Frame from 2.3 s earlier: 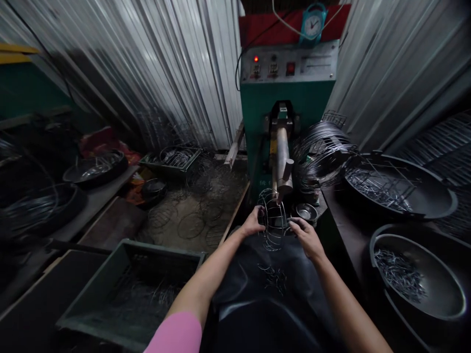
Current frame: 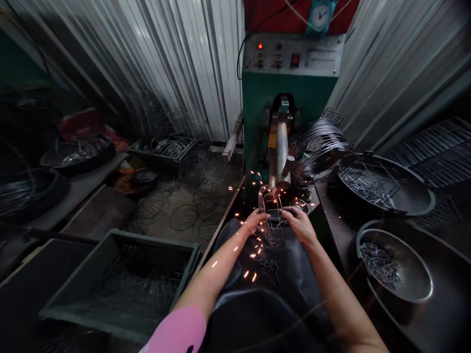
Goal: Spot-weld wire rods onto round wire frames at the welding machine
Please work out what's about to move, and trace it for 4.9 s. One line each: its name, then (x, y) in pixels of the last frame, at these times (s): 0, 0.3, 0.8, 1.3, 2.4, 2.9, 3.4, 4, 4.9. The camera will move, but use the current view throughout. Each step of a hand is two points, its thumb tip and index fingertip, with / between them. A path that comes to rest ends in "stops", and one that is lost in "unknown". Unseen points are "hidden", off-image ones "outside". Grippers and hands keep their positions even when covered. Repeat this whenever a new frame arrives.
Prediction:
left hand: (268, 216)/(265, 211) (268, 217)/(264, 213) (268, 216)/(267, 216) (266, 210)/(265, 214) (261, 218)/(257, 205) (265, 224)/(266, 210) (268, 220)/(267, 205) (267, 220)/(264, 202) (270, 215)/(263, 201)
right hand: (281, 213)/(281, 214) (283, 226)/(283, 228) (283, 220)/(281, 222) (281, 208)/(280, 211) (281, 228)/(280, 227) (284, 219)/(283, 222) (281, 207)/(279, 210) (284, 219)/(283, 219) (284, 214)/(283, 215)

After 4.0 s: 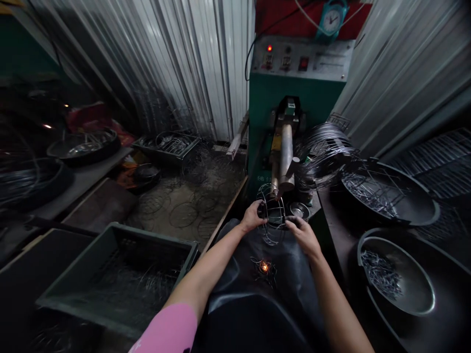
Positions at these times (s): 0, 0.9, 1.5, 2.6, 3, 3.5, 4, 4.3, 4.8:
left hand: (268, 221)/(265, 203) (271, 216)/(264, 202) (270, 214)/(262, 202) (269, 215)/(265, 208) (269, 213)/(265, 208) (267, 211)/(266, 211) stops
right hand: (285, 221)/(284, 221) (285, 216)/(284, 217) (285, 216)/(283, 216) (287, 226)/(286, 229) (287, 223)/(286, 227) (285, 223)/(284, 225) (282, 212)/(282, 216) (283, 212)/(283, 216) (284, 218)/(283, 219)

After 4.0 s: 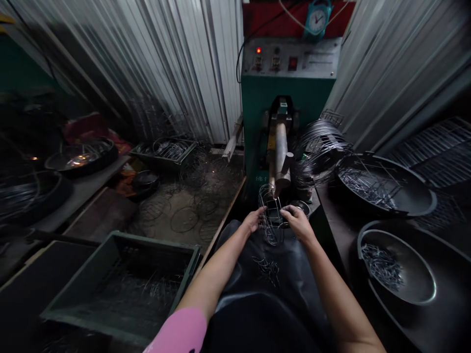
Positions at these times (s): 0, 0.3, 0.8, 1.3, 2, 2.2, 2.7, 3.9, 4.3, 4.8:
right hand: (280, 210)/(281, 214) (282, 210)/(282, 214) (282, 216)/(282, 217) (282, 216)/(282, 218) (284, 219)/(284, 223) (283, 211)/(283, 215) (283, 219)/(283, 223) (283, 218)/(282, 221) (282, 211)/(281, 215) (282, 215)/(281, 217)

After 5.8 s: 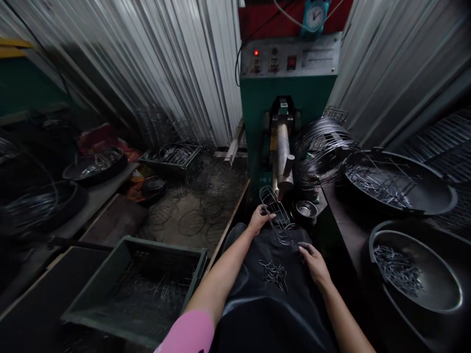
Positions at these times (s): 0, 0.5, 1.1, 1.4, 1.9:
round wire basket rack: (277, 215) (276, 215) (275, 215) (272, 214) (261, 219)
left hand: (275, 215)/(268, 207) (275, 212)/(267, 208) (274, 211)/(266, 208) (272, 213)/(267, 206) (251, 213)/(257, 217)

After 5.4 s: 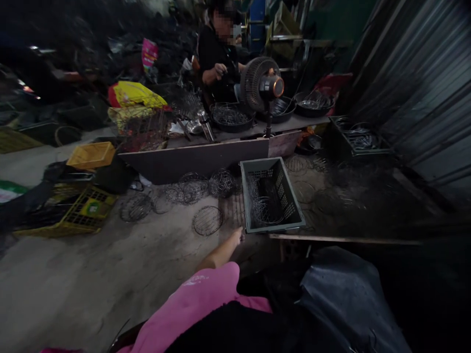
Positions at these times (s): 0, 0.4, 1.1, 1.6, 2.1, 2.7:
round wire frame with parallel rods: hidden hidden (285, 207) (426, 341) outside outside
left hand: (243, 224)/(243, 228) (271, 219)/(267, 218) (282, 202)/(275, 206) outside/(366, 335) outside/(461, 336) outside

